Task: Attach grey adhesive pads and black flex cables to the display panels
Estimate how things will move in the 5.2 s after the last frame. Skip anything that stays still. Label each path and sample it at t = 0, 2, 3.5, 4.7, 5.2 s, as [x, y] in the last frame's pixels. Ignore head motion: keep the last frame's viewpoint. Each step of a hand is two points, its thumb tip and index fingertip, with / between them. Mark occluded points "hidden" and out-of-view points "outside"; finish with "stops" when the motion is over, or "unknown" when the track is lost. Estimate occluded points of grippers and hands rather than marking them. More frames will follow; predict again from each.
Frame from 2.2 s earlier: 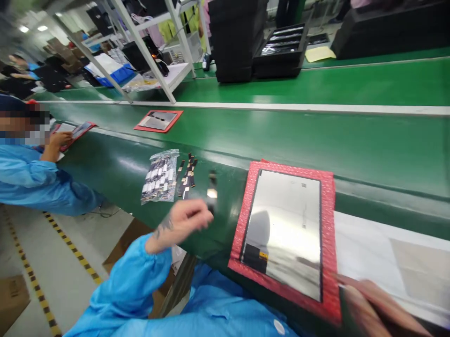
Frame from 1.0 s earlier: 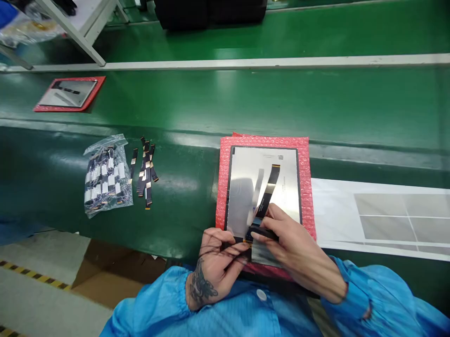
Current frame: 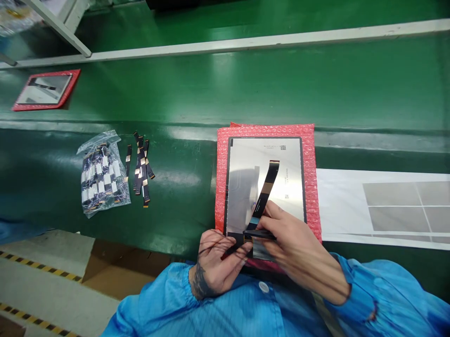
display panel on red bubble wrap: [265, 195] [182, 99] [138, 95] stops
black flex cable: [263, 197] [188, 93] [130, 84] stops
grey adhesive pad: [399, 219] [399, 219] [399, 219] [366, 269] [343, 247]
black tweezers: [260, 235] outside outside outside outside
left hand: [239, 254]/[248, 247] [204, 71]/[205, 67] [385, 206]/[422, 217] [391, 204]/[418, 216] [349, 224]/[311, 233]
right hand: [266, 234]/[254, 241] outside/[433, 216] outside outside outside

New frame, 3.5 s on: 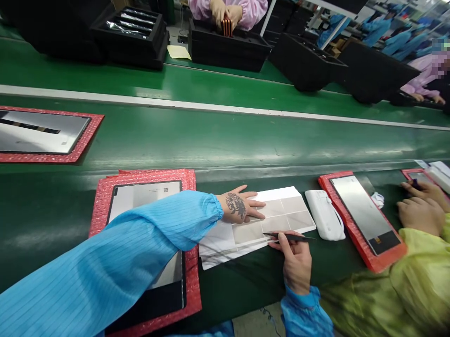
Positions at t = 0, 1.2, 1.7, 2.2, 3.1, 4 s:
grey adhesive pad: [248, 232] [220, 284] [186, 277] [145, 308] [160, 290] [163, 289]
black tweezers: [290, 237] [271, 308] [251, 293] [237, 296] [218, 301] [218, 301]
left hand: [247, 219]/[264, 221] [249, 217]/[263, 220] [168, 260]/[154, 276] [101, 336]/[102, 323] [127, 303]/[133, 271] [130, 304]/[139, 278]
right hand: [280, 232]/[284, 233] [254, 288]/[257, 290] [230, 295]/[242, 280] unknown

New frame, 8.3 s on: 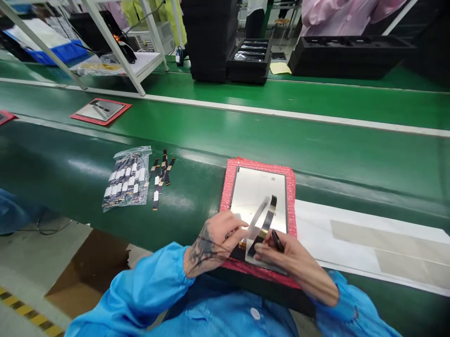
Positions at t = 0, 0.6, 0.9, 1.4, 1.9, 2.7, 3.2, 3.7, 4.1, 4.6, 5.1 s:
display panel on red bubble wrap: [258, 215] [258, 215] [258, 215] [258, 215] [259, 219] [236, 205] [213, 134] [201, 127] [183, 124] stops
black flex cable: [265, 226] [261, 214] [257, 213] [257, 213] [251, 216] [229, 192] [215, 126] [196, 122] [183, 120] stops
grey adhesive pad: [271, 257] [271, 257] [271, 257] [271, 257] [271, 257] [222, 226] [191, 126] [189, 125] [168, 123] stops
grey adhesive pad: [352, 234] [352, 234] [352, 234] [352, 234] [352, 234] [352, 234] [352, 234] [352, 234] [352, 234] [352, 234] [321, 282]
black tweezers: [277, 241] [261, 233] [255, 236] [254, 239] [298, 234] [273, 250] [355, 267] [443, 286] outside [433, 258] [419, 329]
left hand: [247, 231]/[251, 233] [235, 255]/[243, 248] [236, 255]/[241, 254] [234, 256]/[241, 253] [218, 236]/[219, 224] [204, 193]/[203, 191] [203, 110]/[208, 108] [233, 121]/[233, 119] [357, 258]/[382, 238] [343, 255]/[375, 237] [366, 232]/[378, 240]
right hand: [254, 244]/[261, 251] [251, 232]/[249, 239] [249, 236]/[252, 245] [251, 239]/[254, 247] [289, 224]/[295, 223] [264, 244]/[257, 251] unknown

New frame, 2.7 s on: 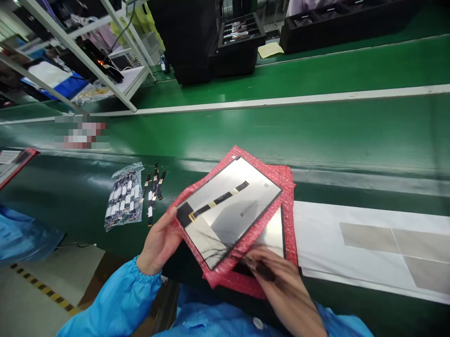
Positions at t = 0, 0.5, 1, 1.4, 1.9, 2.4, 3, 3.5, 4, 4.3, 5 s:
display panel on red bubble wrap: [231, 212] [207, 137] [192, 133] [174, 132] stops
black flex cable: [220, 199] [205, 129] [187, 129] [175, 128] stops
grey adhesive pad: [207, 242] [179, 135] [175, 134] [155, 136] stops
grey adhesive pad: [369, 238] [369, 238] [369, 238] [369, 238] [369, 238] [328, 300] [278, 278] [264, 263] [258, 260] stops
black tweezers: [262, 269] [368, 286] outside outside outside outside [395, 334] [338, 299] [333, 304] stops
left hand: [186, 208]/[189, 205] [186, 117]/[190, 114] [216, 123]/[216, 121] [376, 268]/[409, 243] [361, 263]/[404, 238] [389, 234]/[407, 243] [242, 263]/[233, 272] [235, 269]/[228, 280] [238, 263]/[232, 276] [238, 263]/[232, 275] [239, 263]/[235, 276]

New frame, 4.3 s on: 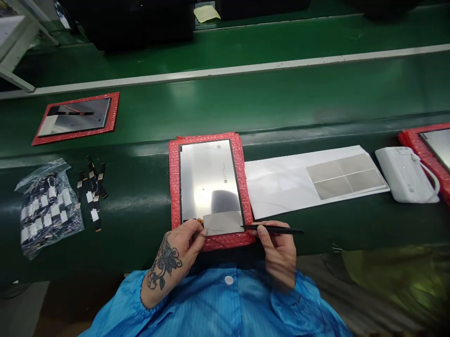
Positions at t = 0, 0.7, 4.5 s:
black tweezers: [274, 229] [273, 229] [207, 230]
left hand: [203, 230]/[200, 242] [204, 229]/[202, 241] [186, 192]/[192, 206]
right hand: [260, 224]/[261, 224] [258, 225]/[262, 223] [178, 244]/[195, 247]

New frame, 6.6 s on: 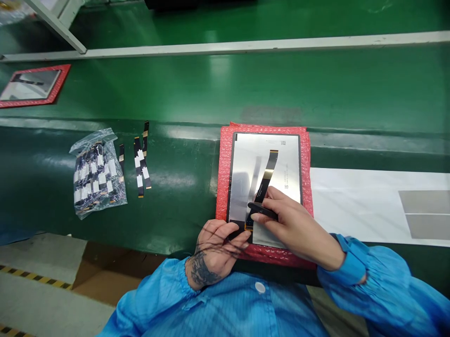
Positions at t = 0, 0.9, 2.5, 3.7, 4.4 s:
display panel on red bubble wrap: [266, 190] [266, 190] [248, 28] hidden hidden
black flex cable: [263, 188] [199, 5] stops
grey adhesive pad: [264, 235] [264, 235] [230, 10] [146, 22] [146, 22]
black tweezers: [263, 211] [290, 201] outside outside outside
white backing sheet with grey pads: [385, 206] [385, 206] [385, 206] [425, 265] [404, 211]
left hand: [241, 240]/[248, 233] [226, 225]/[230, 211] [258, 50]/[252, 58] outside [328, 207]/[336, 205]
right hand: [255, 212]/[257, 221] [278, 201]/[290, 193] [442, 235]/[410, 235] outside outside

